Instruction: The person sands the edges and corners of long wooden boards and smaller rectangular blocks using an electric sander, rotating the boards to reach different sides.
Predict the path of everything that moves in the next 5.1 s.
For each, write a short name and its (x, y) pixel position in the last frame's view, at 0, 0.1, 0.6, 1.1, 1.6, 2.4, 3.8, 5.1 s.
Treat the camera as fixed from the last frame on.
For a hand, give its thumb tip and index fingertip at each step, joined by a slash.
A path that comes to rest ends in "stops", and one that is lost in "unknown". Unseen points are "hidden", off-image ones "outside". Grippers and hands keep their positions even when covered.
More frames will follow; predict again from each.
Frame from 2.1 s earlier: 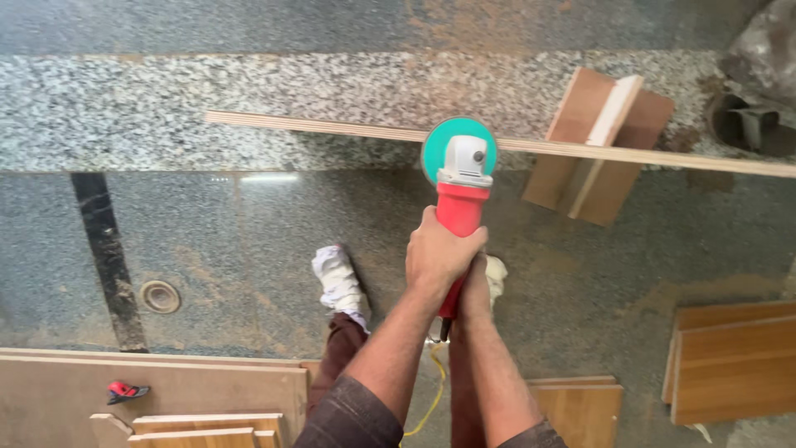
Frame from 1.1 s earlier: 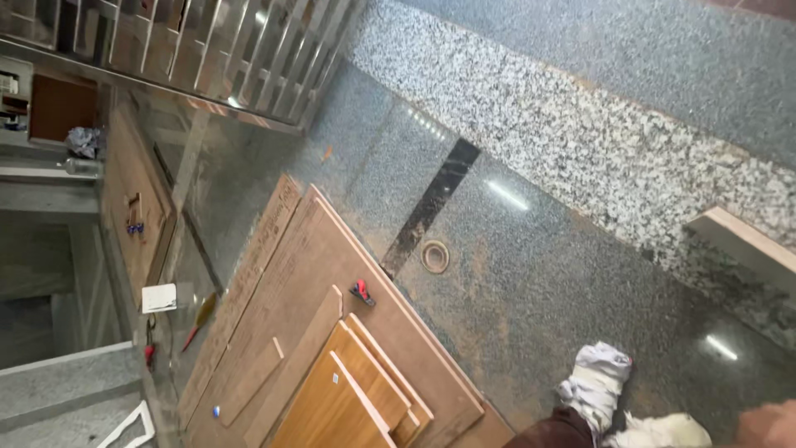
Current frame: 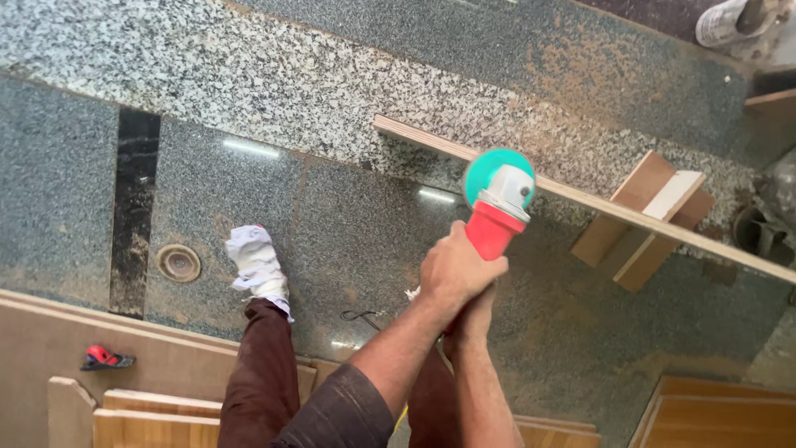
red angle grinder with green sanding disc: (491, 230) (467, 219) (356, 182) (411, 184) (436, 170) (428, 161) (437, 164) (419, 167)
left hand: (502, 262)/(463, 239) (479, 247)/(442, 226) (371, 200)/(357, 184) (423, 187)/(416, 175) (446, 174)/(442, 169) (441, 162)/(440, 167) (449, 167)/(444, 163) (431, 167)/(433, 168)
right hand: (491, 269)/(460, 253) (473, 256)/(442, 238) (380, 224)/(363, 220) (405, 236)/(400, 252) (425, 220)/(416, 232) (421, 199)/(408, 220) (427, 213)/(419, 224) (414, 214)/(405, 229)

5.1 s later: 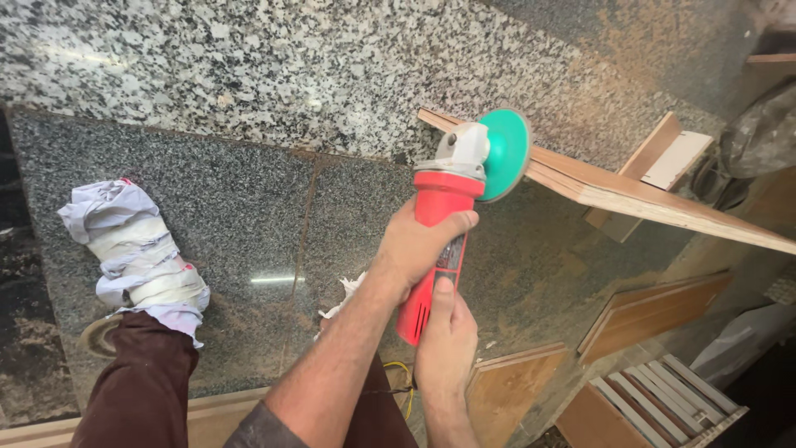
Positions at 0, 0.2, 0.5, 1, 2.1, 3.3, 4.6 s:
red angle grinder with green sanding disc: (444, 207) (476, 215) (474, 207) (428, 177) (482, 214) (485, 231) (427, 180)
left hand: (472, 218)/(459, 204) (505, 237)/(482, 212) (504, 224)/(485, 204) (448, 177)/(442, 181) (506, 232)/(483, 209) (511, 254)/(486, 219) (447, 184)/(437, 181)
right hand: (446, 281)/(420, 286) (470, 302)/(437, 299) (474, 292)/(439, 290) (436, 231)/(420, 262) (474, 295)/(443, 291) (479, 315)/(448, 301) (435, 245)/(414, 268)

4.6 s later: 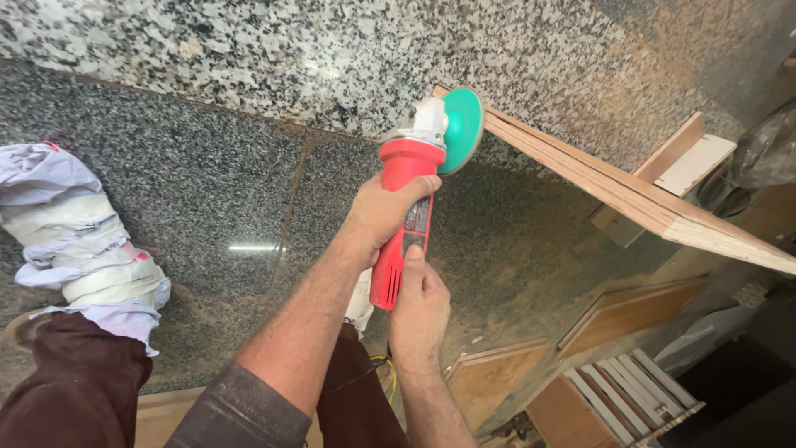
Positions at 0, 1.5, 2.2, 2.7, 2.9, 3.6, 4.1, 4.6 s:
red angle grinder with green sanding disc: (410, 177) (456, 209) (426, 191) (465, 245) (453, 237) (418, 218) (429, 293) (441, 348)
left hand: (433, 183)/(423, 178) (488, 233)/(464, 201) (449, 208)/(438, 194) (496, 274)/(471, 231) (488, 267)/(465, 228) (445, 233)/(431, 222) (481, 334)/(450, 282) (508, 410)/(454, 351)
right hand: (415, 252)/(391, 274) (449, 311)/(425, 285) (426, 279)/(398, 282) (458, 356)/(435, 319) (447, 348)/(423, 320) (414, 315)/(393, 305) (422, 404)/(402, 372) (464, 386)/(408, 360)

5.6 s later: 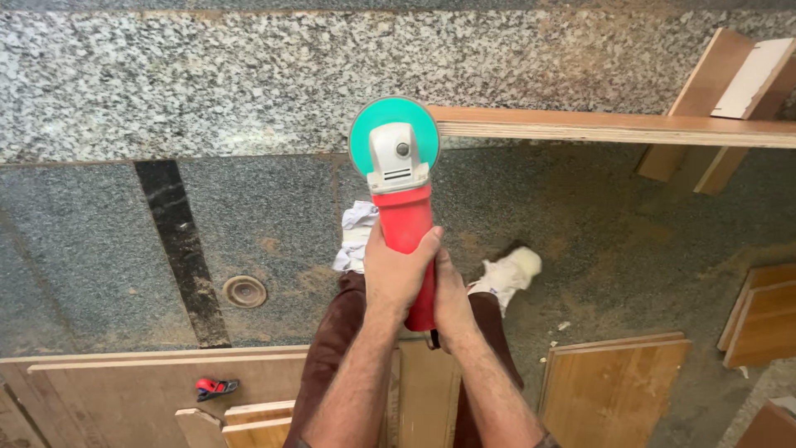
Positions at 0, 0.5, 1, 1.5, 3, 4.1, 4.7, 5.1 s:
red angle grinder with green sanding disc: (404, 217) (481, 231) (626, 233) (497, 216) (577, 223) (644, 230) (795, 212) (720, 220)
left hand: (435, 232)/(406, 216) (524, 249)/(483, 230) (667, 260)/(614, 235) (548, 225)/(513, 213) (640, 235)/(594, 219) (705, 242)/(664, 227) outside (785, 236)/(737, 223)
right hand: (445, 251)/(416, 252) (520, 264)/(481, 260) (641, 274)/(585, 257) (539, 242)/(497, 272) (608, 254)/(559, 259) (677, 263)/(624, 284) outside/(731, 240) (756, 256)/(683, 266)

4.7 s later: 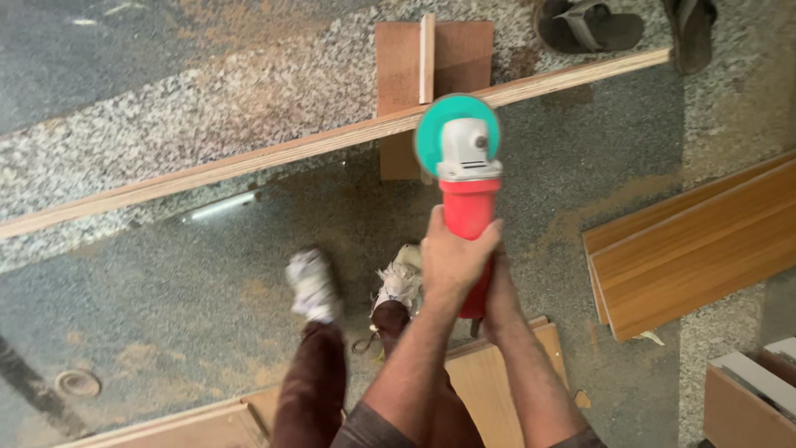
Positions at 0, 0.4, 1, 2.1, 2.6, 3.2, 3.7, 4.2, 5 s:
red angle grinder with green sanding disc: (468, 208) (382, 234) (570, 191) (628, 177) (707, 154) (671, 131) (618, 120) (571, 103) (601, 98)
left hand: (498, 225)/(459, 215) (419, 241)/(394, 234) (621, 200)/(572, 194) (707, 172)/(651, 168) (754, 177)/(694, 172) (721, 164)/(665, 167) (667, 141)/(620, 152) (627, 124)/(591, 139) (650, 132)/(613, 144)
right hand: (503, 236)/(462, 238) (433, 260)/(407, 275) (609, 222)/(565, 220) (663, 206)/(610, 217) (734, 171)/(673, 198) (677, 133)/(654, 130) (621, 127)/(604, 119) (562, 116)/(551, 116) (598, 111)/(580, 109)

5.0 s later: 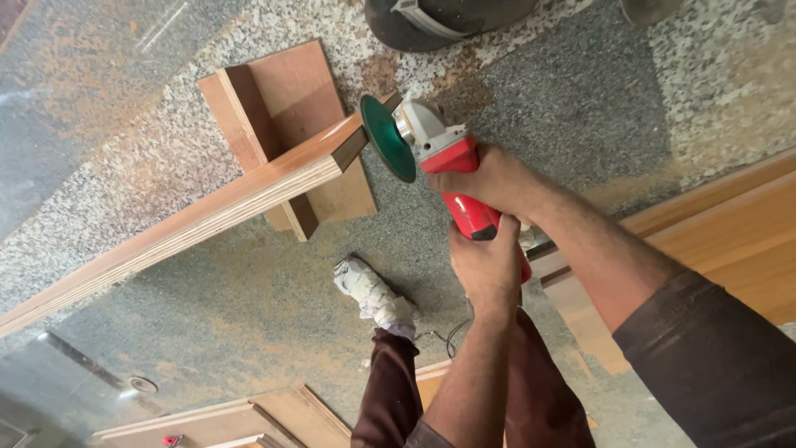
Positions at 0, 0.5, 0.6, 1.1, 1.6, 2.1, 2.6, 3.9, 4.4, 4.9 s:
red angle grinder with green sanding disc: (450, 163) (454, 189) (455, 191) (460, 203) (446, 182) (436, 160) (442, 157) (459, 157) (459, 162) (465, 203)
left hand: (510, 212)/(481, 219) (523, 239)/(489, 243) (527, 243)/(491, 247) (531, 251)/(495, 254) (504, 222)/(475, 229) (487, 191)/(465, 206) (493, 190)/(473, 209) (522, 207)/(489, 215) (530, 212)/(499, 218) (552, 272)/(506, 259)
right hand: (435, 186)/(441, 170) (438, 216)/(440, 196) (440, 220)/(446, 196) (441, 235)/(446, 204) (431, 204)/(435, 185) (423, 183)/(433, 169) (428, 180)/(443, 166) (443, 186)/(456, 171) (446, 195)/(456, 172) (451, 241)/(460, 199)

